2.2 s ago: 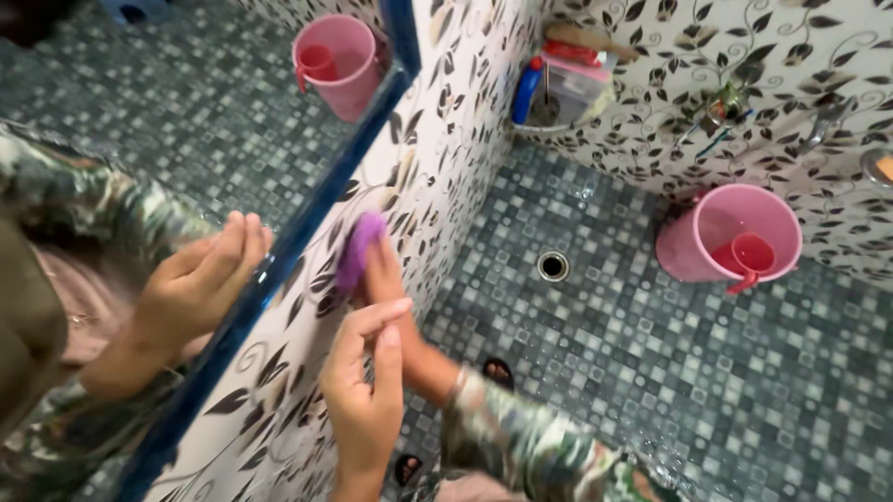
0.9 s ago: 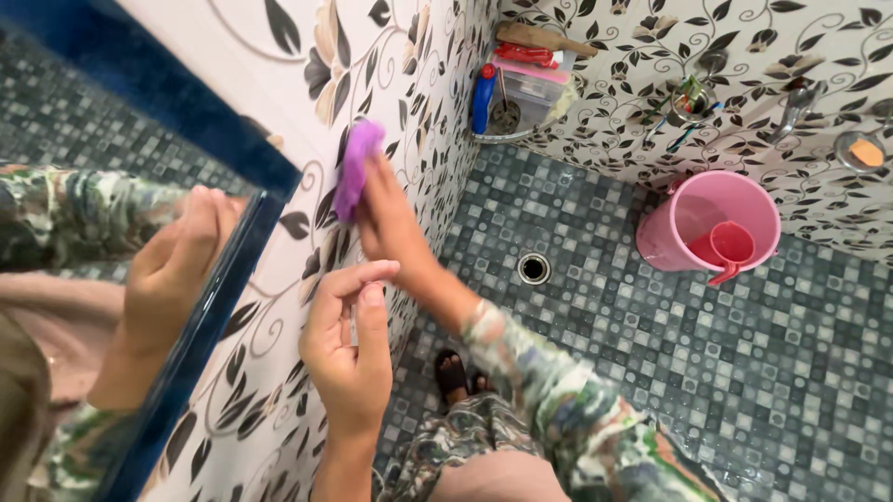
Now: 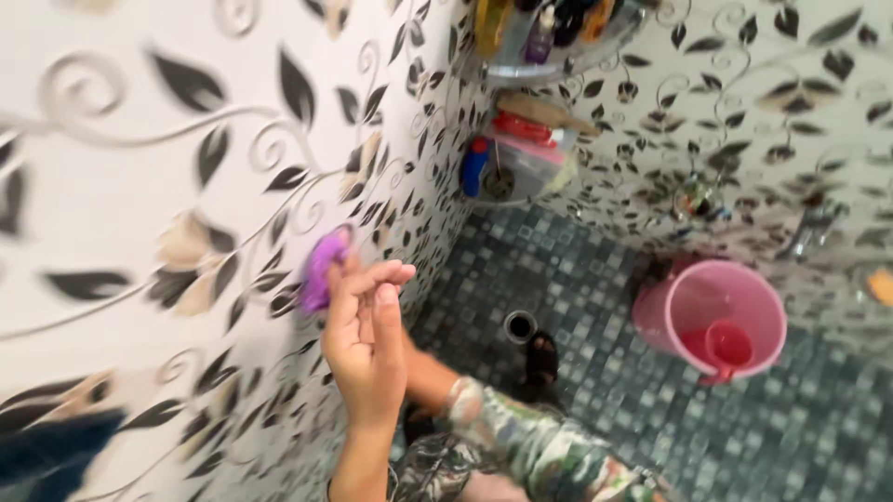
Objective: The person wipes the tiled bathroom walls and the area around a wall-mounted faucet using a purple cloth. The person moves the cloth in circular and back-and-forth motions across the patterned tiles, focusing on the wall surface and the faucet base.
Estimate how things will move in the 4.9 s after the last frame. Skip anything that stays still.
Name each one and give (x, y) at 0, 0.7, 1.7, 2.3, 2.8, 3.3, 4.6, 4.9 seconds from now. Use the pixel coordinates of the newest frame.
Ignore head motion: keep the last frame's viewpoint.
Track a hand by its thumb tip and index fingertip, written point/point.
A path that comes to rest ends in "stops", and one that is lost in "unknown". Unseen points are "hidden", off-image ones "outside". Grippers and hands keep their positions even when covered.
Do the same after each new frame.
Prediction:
purple cloth: (324, 269) (425, 36) hidden hidden hidden hidden hidden hidden
left hand: (389, 288)/(397, 270) (403, 222)/(389, 202) unknown
right hand: (338, 311)/(340, 265) (418, 78)/(427, 11) unknown

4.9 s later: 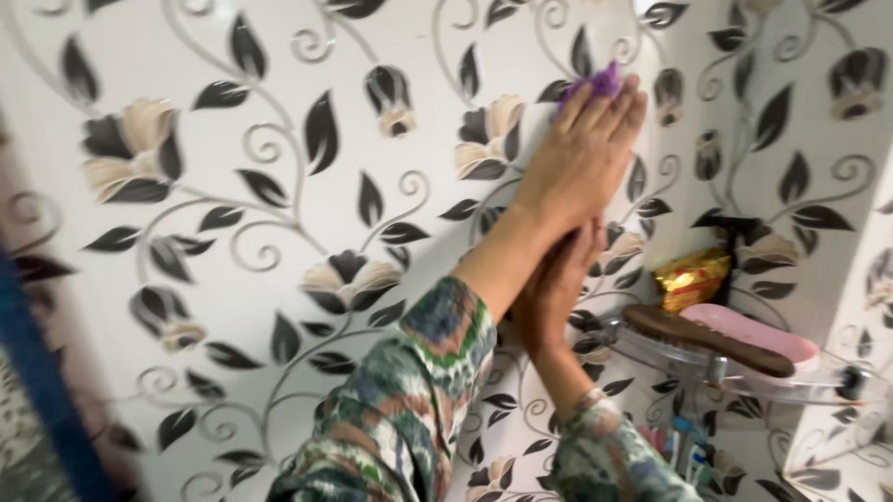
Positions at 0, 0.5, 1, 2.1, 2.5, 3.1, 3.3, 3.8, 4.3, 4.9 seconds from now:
purple cloth: (590, 91) (464, 123) (326, 159) (265, 387) (294, 184) (428, 349) (443, 219) (455, 356) (364, 261) (221, 112)
left hand: (632, 144)/(641, 87) (443, 103)/(432, 72) (383, 190)/(355, 135) (326, 386)/(265, 346) (358, 225)/(318, 170) (473, 374)/(460, 320) (492, 248)/(471, 191) (489, 395)/(487, 337) (350, 154)/(317, 127) (300, 139)/(241, 80)
right hand: (540, 244)/(583, 203) (531, 273)/(557, 220) (541, 286)/(566, 237) (489, 313)/(486, 264) (490, 311)/(482, 269) (529, 314)/(530, 273) (540, 316)/(544, 275) (544, 312)/(541, 264) (537, 322)/(537, 278) (533, 316)/(533, 272)

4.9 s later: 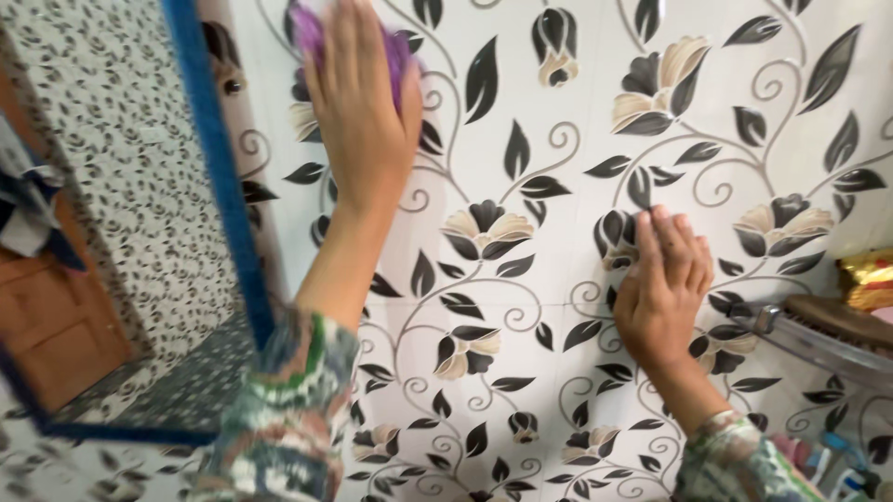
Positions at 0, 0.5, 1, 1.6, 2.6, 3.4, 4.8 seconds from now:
purple cloth: (352, 47) (565, 241) outside (529, 133) (522, 240) (631, 120) (535, 204)
left hand: (417, 73)/(369, 15) (600, 279)/(600, 220) (591, 10)/outside (524, 144)/(503, 54) (356, 209)/(325, 150) (421, 190)/(394, 126) (443, 195)/(426, 139)
right hand: (639, 264)/(646, 217) (634, 274)/(639, 227) (629, 270)/(629, 224) (533, 192)/(538, 127) (495, 259)/(491, 213) (619, 155)/(646, 88) (529, 234)/(532, 187)

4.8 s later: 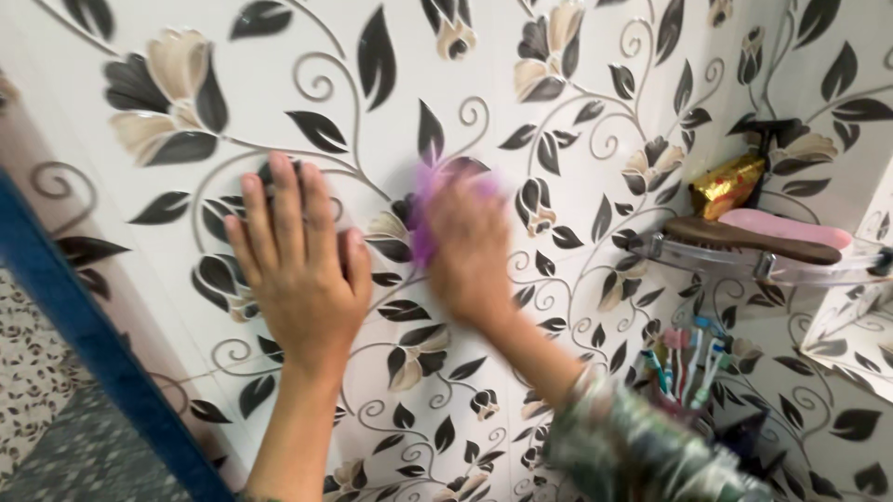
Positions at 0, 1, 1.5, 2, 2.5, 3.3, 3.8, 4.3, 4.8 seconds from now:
purple cloth: (446, 206) (458, 353) (479, 350) (505, 345) hidden hidden outside (499, 246) (539, 441)
left hand: (350, 228)/(308, 167) (367, 252)/(338, 190) (374, 264)/(347, 205) (398, 269)/(377, 205) (440, 319)/(404, 260) outside outside outside outside
right hand: (448, 238)/(440, 189) (466, 371)/(439, 346) (546, 117)/(547, 65) (499, 354)/(483, 333) (498, 164)/(486, 125) unknown

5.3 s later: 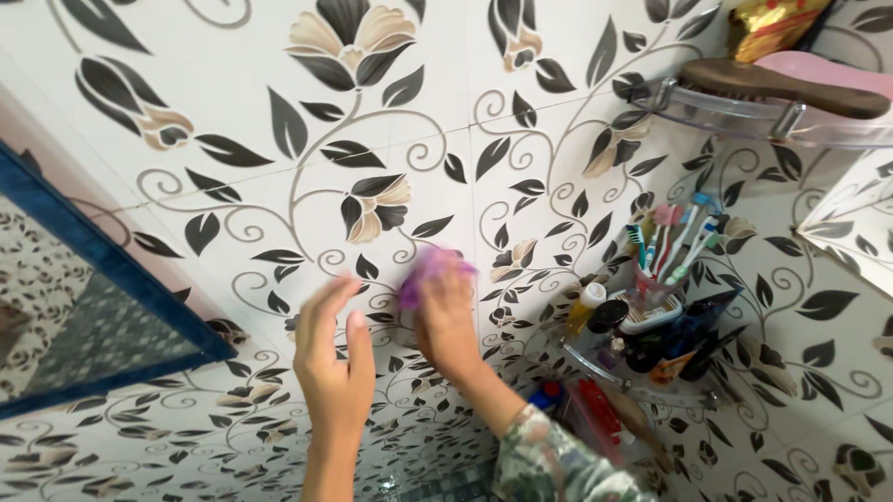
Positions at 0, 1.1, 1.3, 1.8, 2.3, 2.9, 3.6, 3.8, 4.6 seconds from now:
purple cloth: (433, 279) (554, 100) (431, 232) (461, 22) (434, 303) (250, 275) (393, 168) (331, 228) outside
left hand: (352, 318)/(348, 287) (321, 255)/(268, 217) (321, 247)/(275, 209) (271, 394)/(244, 362) (258, 435)/(241, 405) (324, 443)/(328, 422) (307, 458)/(302, 426) (341, 364)/(315, 305) outside
right hand: (424, 304)/(420, 264) (526, 128)/(561, 82) (411, 245)/(428, 206) (454, 68)/(475, 7) (429, 318)/(402, 299) (257, 307)/(220, 287) (392, 205)/(381, 156) (323, 256)/(310, 212) (479, 270)/(489, 241)

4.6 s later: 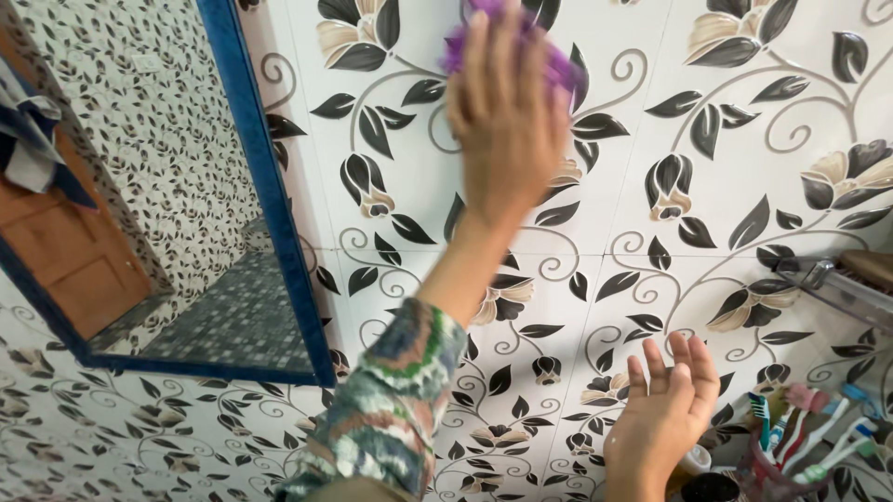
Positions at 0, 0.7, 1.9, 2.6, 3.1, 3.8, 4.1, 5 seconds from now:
purple cloth: (511, 53) (563, 102) (604, 156) outside (438, 85) (681, 249) (492, 213) (517, 256)
left hand: (559, 93)/(528, 38) (606, 164)/(597, 61) (620, 178)/(622, 108) outside (472, 116)/(441, 20) (701, 272)/(722, 222) (523, 228)/(496, 178) (550, 283)/(512, 242)
right hand: (683, 368)/(694, 344) (663, 354)/(662, 330) (649, 372)/(651, 351) (628, 328)/(629, 304) (655, 342)/(653, 318) (705, 400)/(700, 378) (700, 412)/(691, 391) (707, 434)/(697, 416)

